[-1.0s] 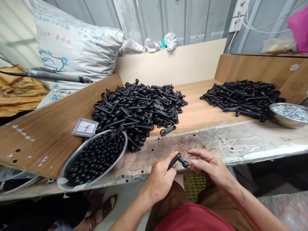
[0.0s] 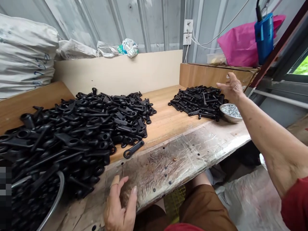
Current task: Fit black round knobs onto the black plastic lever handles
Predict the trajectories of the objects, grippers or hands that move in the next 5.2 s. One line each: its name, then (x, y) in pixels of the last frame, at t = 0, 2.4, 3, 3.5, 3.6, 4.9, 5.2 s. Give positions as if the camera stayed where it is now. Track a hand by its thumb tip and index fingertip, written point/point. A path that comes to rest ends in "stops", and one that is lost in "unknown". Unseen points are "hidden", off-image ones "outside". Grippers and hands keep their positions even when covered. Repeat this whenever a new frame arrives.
black plastic lever handle: hidden hidden outside outside outside (142, 225) (151, 201)
black round knob: hidden hidden hidden outside (148, 227) (151, 220) (156, 210)
right hand: (217, 84)/(218, 86) outside outside outside outside (148, 221)/(150, 229) (152, 191)/(152, 187)

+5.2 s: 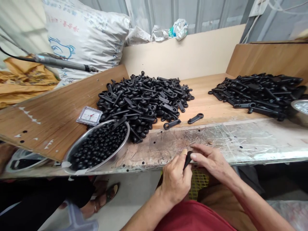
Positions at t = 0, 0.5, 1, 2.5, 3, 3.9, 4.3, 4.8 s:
black plastic lever handle: (187, 160) (192, 155) (196, 150) hidden hidden hidden hidden hidden
black round knob: (193, 166) (201, 159) (208, 152) hidden hidden hidden hidden hidden
black lever handle with knob: (266, 112) (266, 112) (266, 112) (266, 112) (266, 112) (248, 110) (259, 108) (261, 107)
left hand: (185, 164)/(187, 149) (194, 158)/(200, 158) (198, 154)/(205, 148) (188, 154)/(186, 140) (184, 154)/(182, 140) (185, 155)/(184, 141) stops
right hand: (191, 152)/(189, 151) (186, 132)/(180, 125) (209, 143)/(203, 140) unknown

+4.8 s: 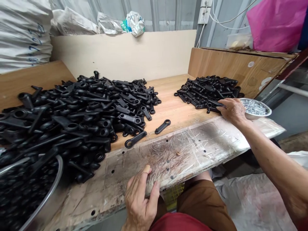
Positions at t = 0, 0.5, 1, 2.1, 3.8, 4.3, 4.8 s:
black plastic lever handle: (163, 126) (163, 129) (143, 171) hidden outside outside outside
black lever handle with knob: (217, 110) (208, 118) stops
right hand: (218, 106)/(217, 103) (168, 128)/(162, 122) (154, 168)/(151, 160) (208, 112)/(205, 110) (26, 223)/(32, 219) outside/(23, 218) unknown

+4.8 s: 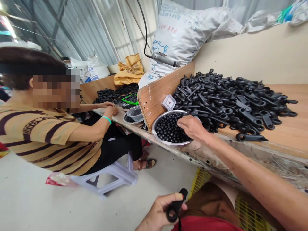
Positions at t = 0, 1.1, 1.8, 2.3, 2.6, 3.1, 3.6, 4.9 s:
black plastic lever handle: (177, 205) (216, 189) (232, 188) (235, 194) (244, 203) (274, 186) (296, 196) hidden
black round knob: hidden (249, 191) (250, 187) (254, 193) (261, 200) hidden hidden hidden
left hand: (180, 222)/(185, 202) (226, 196)/(223, 181) (239, 195)/(231, 173) (238, 202)/(235, 179) (247, 213)/(247, 187) (280, 195)/(280, 180) (299, 198)/(293, 203) (267, 182)/(261, 154)

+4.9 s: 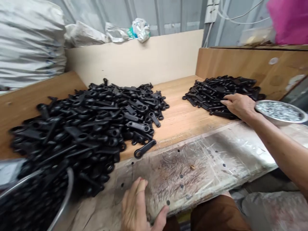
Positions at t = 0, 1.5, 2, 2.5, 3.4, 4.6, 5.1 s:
black plastic lever handle: (145, 149) hidden hidden outside outside outside outside
right hand: (219, 103)/(221, 101) outside outside unknown

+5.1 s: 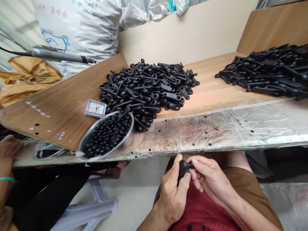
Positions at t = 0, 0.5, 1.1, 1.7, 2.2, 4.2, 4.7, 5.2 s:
black plastic lever handle: (182, 170) (183, 155) (204, 131) (223, 110) (295, 57) hidden hidden hidden
left hand: (184, 175)/(180, 155) (184, 159)/(184, 144) (190, 146)/(192, 153) (187, 140)/(181, 127) (187, 140)/(181, 126) unknown
right hand: (193, 161)/(187, 164) (187, 147)/(189, 159) (182, 120)/(178, 116) (232, 111)/(226, 109) (286, 60)/(290, 61) (97, 170)/(103, 171) (109, 138)/(109, 145) (145, 138)/(143, 137)

